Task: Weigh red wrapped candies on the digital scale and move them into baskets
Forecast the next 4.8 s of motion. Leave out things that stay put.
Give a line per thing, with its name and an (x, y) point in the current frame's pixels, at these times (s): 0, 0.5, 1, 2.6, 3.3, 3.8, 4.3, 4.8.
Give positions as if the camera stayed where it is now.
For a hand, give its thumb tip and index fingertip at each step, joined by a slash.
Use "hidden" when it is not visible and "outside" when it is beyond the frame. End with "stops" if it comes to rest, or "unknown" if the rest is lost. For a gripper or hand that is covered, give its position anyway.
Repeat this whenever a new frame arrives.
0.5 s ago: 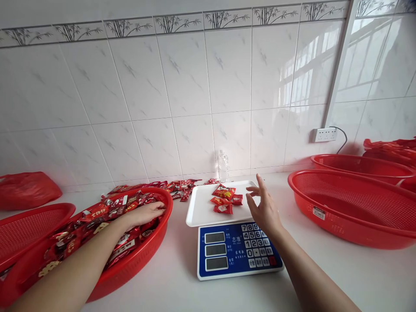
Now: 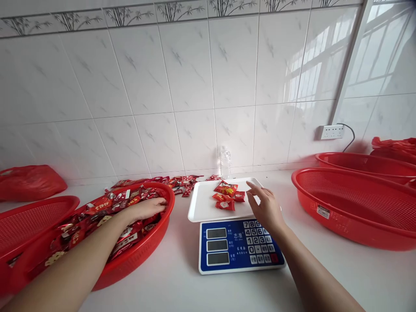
red and white wrapped candy: hidden hidden hidden hidden hidden (158, 197) (164, 184) (213, 197)
left hand: (167, 209)/(172, 209) (167, 210)/(170, 207) (155, 199)/(159, 194) (163, 211)/(165, 213) (155, 199)/(159, 197) (150, 191)/(156, 187) (158, 181)/(165, 175) (223, 194)/(221, 184)
right hand: (250, 194)/(245, 182) (250, 195)/(244, 188) (248, 199)/(245, 193) (248, 197)/(244, 192) (248, 200)/(245, 194) (249, 198)/(245, 193) (250, 194)/(244, 190) (250, 193)/(244, 189)

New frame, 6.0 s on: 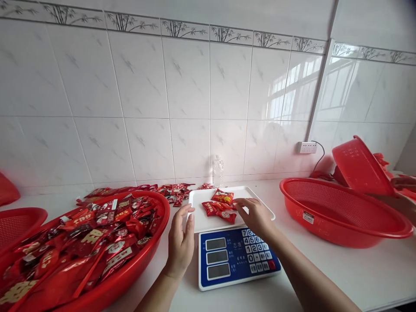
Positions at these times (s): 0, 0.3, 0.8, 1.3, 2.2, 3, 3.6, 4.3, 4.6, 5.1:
bunch of red wrapped candies: (228, 215) (228, 215) (228, 215) (228, 215) (225, 213) (225, 214) (226, 214) (223, 211) (225, 208) (222, 201)
right hand: (238, 205)/(233, 203) (227, 208)/(225, 205) (235, 202)/(230, 201) (233, 205)/(230, 206) (222, 212)/(221, 208) (225, 212)/(224, 209) (228, 213)/(227, 209) (224, 216)/(224, 213) (227, 212)/(226, 204) (217, 195)/(219, 196)

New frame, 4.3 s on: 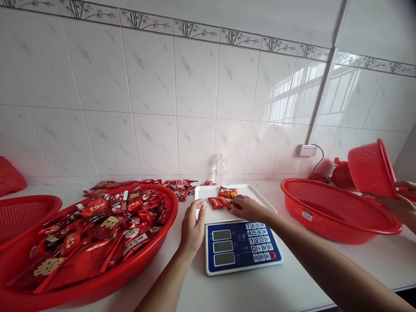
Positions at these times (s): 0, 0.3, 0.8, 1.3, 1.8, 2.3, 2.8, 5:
bunch of red wrapped candies: (229, 205) (230, 202) (229, 195) (189, 207) (186, 210) (190, 214) (193, 224) hidden
red and yellow wrapped candy: (228, 193) (228, 193) (228, 193) (228, 193) (228, 193) (218, 199) (219, 192) hidden
red and white wrapped candy: (216, 203) (216, 203) (216, 203) (216, 203) (216, 203) (216, 203) (216, 203) (241, 208)
left hand: (204, 207)/(205, 203) (204, 207)/(205, 203) (205, 207)/(203, 200) (185, 197)/(197, 193) (182, 195)/(188, 201) (187, 198)/(193, 203) (190, 204)/(198, 207) unknown
right hand: (230, 209)/(228, 207) (232, 206)/(231, 199) (224, 189)/(226, 190) (191, 211)/(185, 195) (199, 200)/(201, 178) (213, 202)/(216, 192) (221, 195)/(217, 192) (240, 210)/(236, 209)

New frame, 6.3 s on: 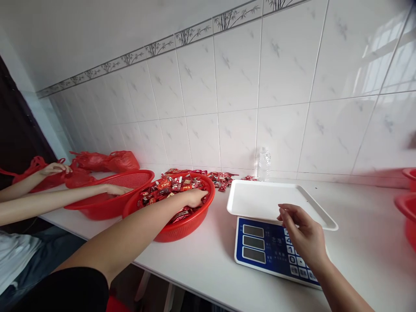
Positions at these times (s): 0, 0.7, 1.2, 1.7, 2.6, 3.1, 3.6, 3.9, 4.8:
red patterned wrapped candies: (202, 199) (250, 179) (299, 200) stops
dark red wrapped candies: hidden hidden hidden (203, 197) (266, 197) (276, 203) stops
left hand: (202, 205)/(206, 200) (251, 187)/(247, 180) (213, 192)/(215, 186) (203, 205)/(207, 200) (257, 198)/(263, 182) (200, 206)/(201, 202) (208, 204)/(205, 204) (203, 202)/(203, 204) (210, 166)/(209, 169)
right hand: (282, 211)/(279, 209) (283, 209)/(278, 207) (282, 210)/(278, 207) (280, 211)/(275, 209) (281, 210)/(278, 209) (279, 213)/(275, 212) (277, 214)/(275, 213) (285, 209)/(285, 203) (284, 210)/(282, 205)

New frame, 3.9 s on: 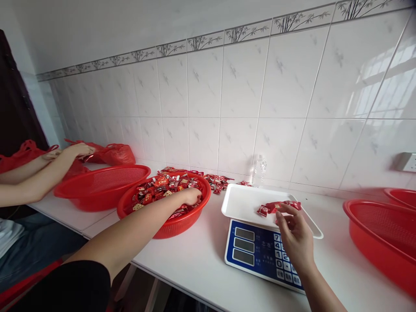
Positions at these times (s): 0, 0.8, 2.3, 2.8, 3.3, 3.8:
red patterned wrapped candies: (291, 206) (291, 206) (259, 202) (270, 202) hidden hidden
small orange-red candy: hidden (206, 173) (231, 193) stops
left hand: (198, 203)/(199, 205) (209, 168)/(208, 171) (225, 198)/(229, 198) stops
right hand: (277, 214)/(277, 209) (276, 215)/(274, 211) (255, 208)/(259, 196) (265, 189)/(270, 192) (369, 192)/(381, 197) (316, 198)/(320, 192)

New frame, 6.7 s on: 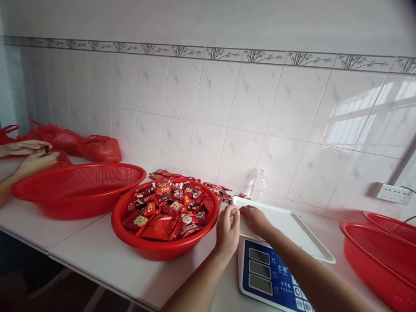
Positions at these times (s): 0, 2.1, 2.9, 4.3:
left hand: (238, 212)/(239, 210) (207, 219)/(210, 217) (264, 224)/(266, 204) (211, 207)/(211, 211)
right hand: (242, 213)/(238, 214) (277, 244)/(268, 232) (283, 236)/(274, 227) (275, 238)/(266, 233)

